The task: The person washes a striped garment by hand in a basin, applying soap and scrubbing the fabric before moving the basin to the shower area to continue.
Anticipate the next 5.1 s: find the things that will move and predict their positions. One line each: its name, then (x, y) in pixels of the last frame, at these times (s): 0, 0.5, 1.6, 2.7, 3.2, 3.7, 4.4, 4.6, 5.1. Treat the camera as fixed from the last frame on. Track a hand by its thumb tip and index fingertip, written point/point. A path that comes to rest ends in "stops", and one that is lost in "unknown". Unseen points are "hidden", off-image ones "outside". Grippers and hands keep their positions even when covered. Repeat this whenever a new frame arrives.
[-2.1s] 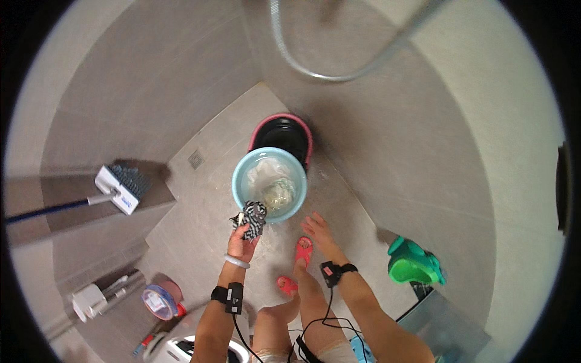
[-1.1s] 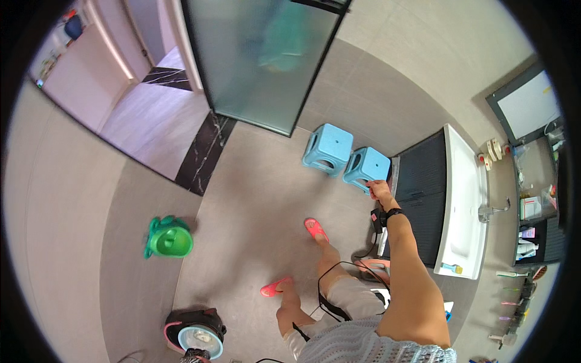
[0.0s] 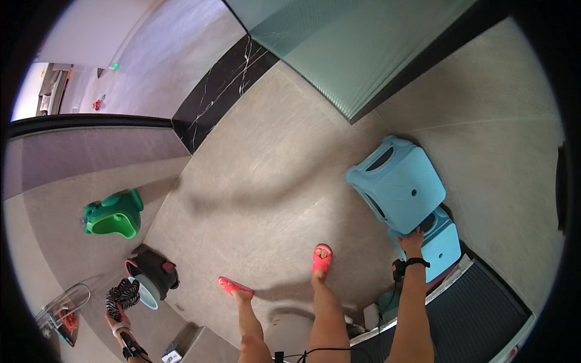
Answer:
black-and-white striped garment: (123, 296) (137, 300) (139, 309) (129, 307) (133, 304) (135, 302) (141, 297) stops
small blue plastic stool: (431, 245) (431, 256) (276, 228) (225, 292) (216, 308) (193, 300) stops
pale yellow soap bar: hidden hidden hidden (131, 311) (134, 306) (135, 305) (141, 301) (142, 305) hidden
left hand: (222, 283)/(223, 275) (224, 281)/(226, 271) (134, 316)/(136, 313) (130, 312)/(131, 307) (134, 309)/(134, 303) (136, 307)/(136, 302) (140, 303)/(138, 297) (141, 306)/(138, 301) (141, 301)/(141, 293)
right hand: (397, 237)/(407, 234) (403, 255)/(410, 249) (249, 250)/(261, 247) (211, 286)/(219, 281) (213, 289)/(214, 290) (126, 241)/(130, 245) (108, 299)/(111, 297) (133, 304)/(129, 298) (140, 303)/(135, 300)

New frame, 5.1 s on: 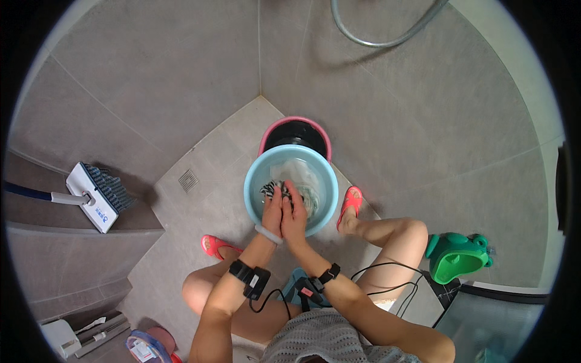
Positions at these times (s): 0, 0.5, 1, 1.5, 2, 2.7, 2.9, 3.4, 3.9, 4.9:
black-and-white striped garment: (276, 191) (281, 191) (289, 190) (285, 197) (286, 201) (275, 205) (282, 206) (275, 211) (280, 203) (287, 203)
pale yellow soap bar: hidden hidden hidden hidden (274, 193) (289, 195) (302, 197) (354, 168) (325, 208) (339, 198)
left hand: (276, 190)/(285, 187) (271, 186)/(286, 182) (272, 188)/(288, 186) (267, 191)/(279, 187) (257, 183)/(275, 180) (271, 191)/(281, 191) (279, 193)/(286, 193) (263, 220)/(266, 208) (260, 197)/(267, 195) (258, 190)/(268, 191)
right hand: (286, 200)/(288, 185) (283, 196)/(279, 181) (284, 196)/(285, 178) (280, 205)/(279, 187) (294, 210)/(295, 195) (282, 195)/(281, 185) (302, 186)/(295, 181) (354, 161)/(348, 163) (322, 206)/(321, 204) (304, 190)/(299, 186)

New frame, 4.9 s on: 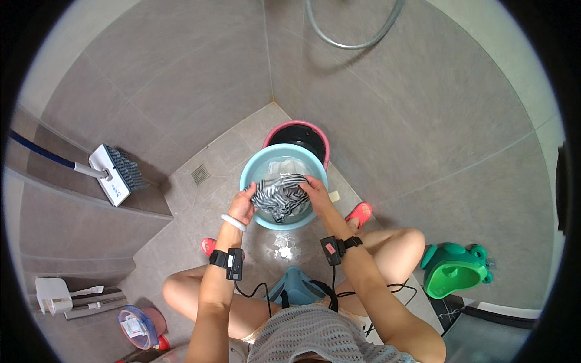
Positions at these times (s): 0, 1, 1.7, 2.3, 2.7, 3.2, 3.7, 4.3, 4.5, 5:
black-and-white striped garment: (280, 196) (282, 207) (280, 200) (270, 189) (269, 190) (284, 193) (274, 190) (269, 207) (273, 216) (279, 212)
left hand: (253, 181)/(264, 183) (273, 185)/(284, 186) (259, 181)/(275, 184) (246, 176)/(267, 172) (245, 177)/(266, 172) (252, 197)/(252, 187) (237, 182)/(254, 178) (267, 189)/(279, 190) (267, 190)/(279, 193) (274, 191)/(287, 193)
right hand: (296, 185)/(292, 181) (273, 186)/(277, 188) (292, 186)/(296, 182) (290, 182)/(287, 182) (279, 186)/(277, 186) (322, 163)/(321, 157) (302, 181)/(299, 175) (264, 193)/(268, 195) (266, 192)/(270, 195) (275, 193)/(279, 195)

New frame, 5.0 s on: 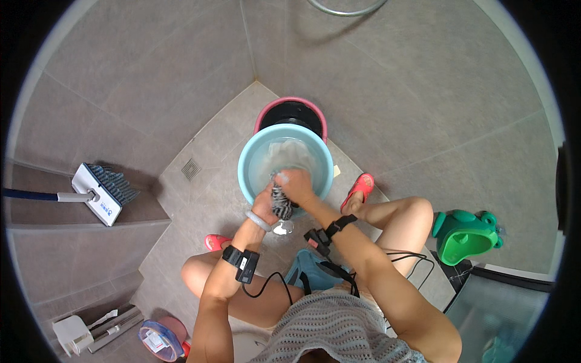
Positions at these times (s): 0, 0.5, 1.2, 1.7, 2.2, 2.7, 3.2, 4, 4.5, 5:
black-and-white striped garment: (281, 200) (291, 193) (288, 186) (285, 178) (280, 185) (282, 169) (277, 182) (287, 176) (286, 181) (285, 174)
left hand: (272, 179)/(286, 179) (277, 180)/(291, 182) (280, 188)/(281, 178) (276, 192)/(279, 180) (274, 183)/(278, 175) (267, 177)/(273, 169) (269, 178)/(274, 170) (274, 183)/(279, 177) (271, 182)/(278, 176) (266, 183)/(273, 178)
right hand: (274, 181)/(278, 182) (294, 162)/(293, 165) (280, 172)/(284, 168) (268, 189)/(273, 188) (279, 168)/(285, 171) (268, 179)/(272, 178) (276, 165)/(280, 165) (279, 181)/(284, 181) (284, 163)/(289, 165) (272, 181)/(276, 180)

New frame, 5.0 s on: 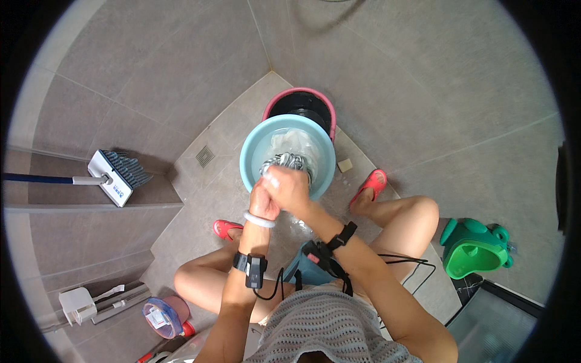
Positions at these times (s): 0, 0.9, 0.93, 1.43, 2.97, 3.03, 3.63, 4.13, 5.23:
black-and-white striped garment: (287, 165) (294, 163) (294, 164) (276, 171) hidden hidden hidden hidden hidden
left hand: (268, 173)/(276, 168) (247, 175)/(248, 177) (246, 174)/(247, 177) (269, 162)/(272, 157) outside outside outside outside outside
right hand: (271, 171)/(276, 171) (345, 129)/(336, 123) (347, 130)/(339, 123) (284, 177)/(287, 164) (147, 285)/(137, 278) (147, 293)/(136, 288) (134, 302)/(128, 295) (137, 307)/(131, 299) (158, 296)/(153, 286)

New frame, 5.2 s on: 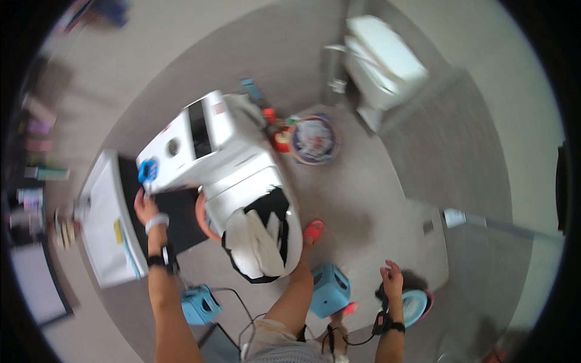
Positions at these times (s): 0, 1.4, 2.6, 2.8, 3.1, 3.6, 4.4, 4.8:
black-and-white striped garment: hidden (392, 299) (402, 302) (393, 299) (392, 303) (393, 302) (398, 309) (405, 311)
left hand: (147, 197)/(143, 192) (397, 295)/(396, 292) (409, 295)/(406, 298) (401, 296)/(396, 299) (401, 303)/(395, 305) (402, 303)/(397, 305) (411, 308)/(405, 311) (421, 315)/(420, 317)
right hand: (381, 271)/(387, 264) (385, 301)/(391, 301) (405, 310)/(404, 310) (406, 303)/(403, 303) (408, 303)/(403, 303) (406, 303)/(402, 302) (401, 314)/(400, 312) (395, 310)/(393, 311)

